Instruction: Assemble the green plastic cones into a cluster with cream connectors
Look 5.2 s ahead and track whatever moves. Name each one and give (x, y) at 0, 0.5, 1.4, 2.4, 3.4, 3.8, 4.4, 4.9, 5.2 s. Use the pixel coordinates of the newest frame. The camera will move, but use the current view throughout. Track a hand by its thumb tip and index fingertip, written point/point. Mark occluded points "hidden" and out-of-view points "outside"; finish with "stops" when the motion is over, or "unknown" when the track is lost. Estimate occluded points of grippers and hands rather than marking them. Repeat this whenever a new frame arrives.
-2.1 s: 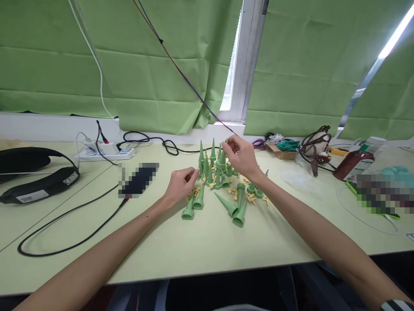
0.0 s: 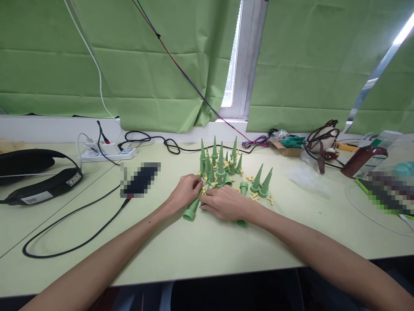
green plastic cone: (204, 200) (210, 190) (212, 181) (208, 179) (207, 183) stops
left hand: (202, 183)/(200, 190) (197, 176)/(193, 187) (200, 169)/(196, 184) (212, 178)/(214, 179) (212, 180)/(212, 180) (206, 172)/(205, 178) stops
right hand: (203, 207)/(208, 205) (210, 197)/(212, 197) (217, 188)/(213, 183) (222, 180)/(221, 183) (219, 186)/(223, 192) (214, 201)/(207, 202) (218, 202)/(204, 205) (214, 201)/(211, 204) (217, 200)/(212, 204)

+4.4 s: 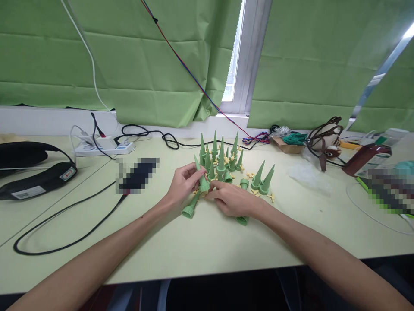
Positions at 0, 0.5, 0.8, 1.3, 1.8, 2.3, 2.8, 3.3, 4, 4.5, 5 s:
green plastic cone: (202, 179) (203, 179) (203, 179) (202, 178) (206, 181) (208, 183) (208, 187) (208, 187) (208, 186) (208, 186) (209, 183)
small cream connector: hidden (211, 200) (210, 201) (213, 191) (215, 179) (218, 176) stops
left hand: (208, 170)/(206, 176) (209, 170)/(206, 178) (208, 169)/(206, 176) (208, 168)/(203, 177) (213, 174)/(213, 180) (216, 185)/(213, 187) (210, 181)/(207, 174) (212, 184)/(215, 184) (206, 176)/(208, 173) (210, 177)/(204, 182) (214, 186)/(202, 192)

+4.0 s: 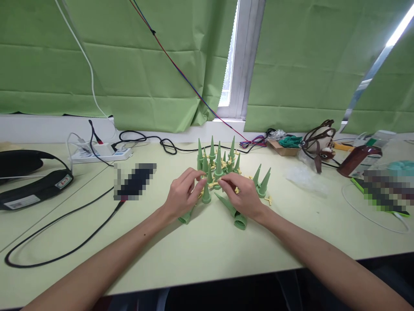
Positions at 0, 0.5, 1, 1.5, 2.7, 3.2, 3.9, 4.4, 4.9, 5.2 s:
green plastic cone: (206, 191) (206, 191) (207, 187) (207, 187) (209, 188) (211, 187) stops
left hand: (204, 181)/(206, 178) (208, 181)/(202, 187) (212, 191)/(200, 197) (212, 184)/(205, 191) (213, 187)/(208, 192) (215, 190)/(212, 194) (211, 194)/(216, 184) (208, 180)/(206, 197) (213, 187)/(205, 195) (215, 192)/(204, 194)
right hand: (222, 181)/(220, 187) (224, 178)/(222, 184) (223, 180)/(221, 185) (220, 184)/(220, 190) (217, 187)/(219, 195) (217, 186)/(218, 194) (218, 180)/(222, 191) stops

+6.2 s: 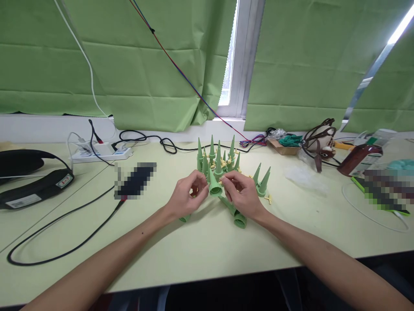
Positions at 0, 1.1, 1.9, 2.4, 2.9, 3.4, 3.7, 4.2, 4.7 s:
left hand: (208, 187)/(205, 187) (215, 187)/(211, 185) (212, 187)/(210, 181) (211, 181)/(208, 198) (215, 190)/(210, 189) (213, 193)/(215, 184) (206, 190)/(218, 186) (209, 184)/(208, 186) (214, 184)/(205, 197)

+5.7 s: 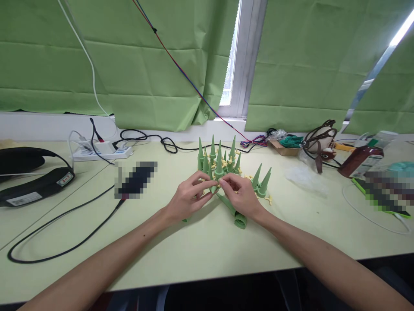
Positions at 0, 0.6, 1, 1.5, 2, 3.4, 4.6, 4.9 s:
left hand: (212, 192)/(219, 185) (211, 180)/(209, 197) (213, 183)/(204, 196) (214, 191)/(212, 185) (208, 190)/(217, 183) (215, 191)/(214, 187) (211, 179)/(208, 197) (214, 183)/(206, 196)

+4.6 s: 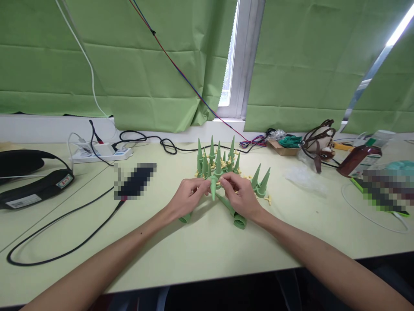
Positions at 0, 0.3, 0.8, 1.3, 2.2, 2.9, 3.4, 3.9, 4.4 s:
left hand: (210, 180)/(207, 198) (213, 183)/(205, 196) (216, 192)/(212, 185) (209, 191)/(212, 187) (210, 182)/(202, 197) (212, 193)/(217, 188) (211, 186)/(211, 187) (213, 184)/(208, 195) (215, 192)/(214, 184)

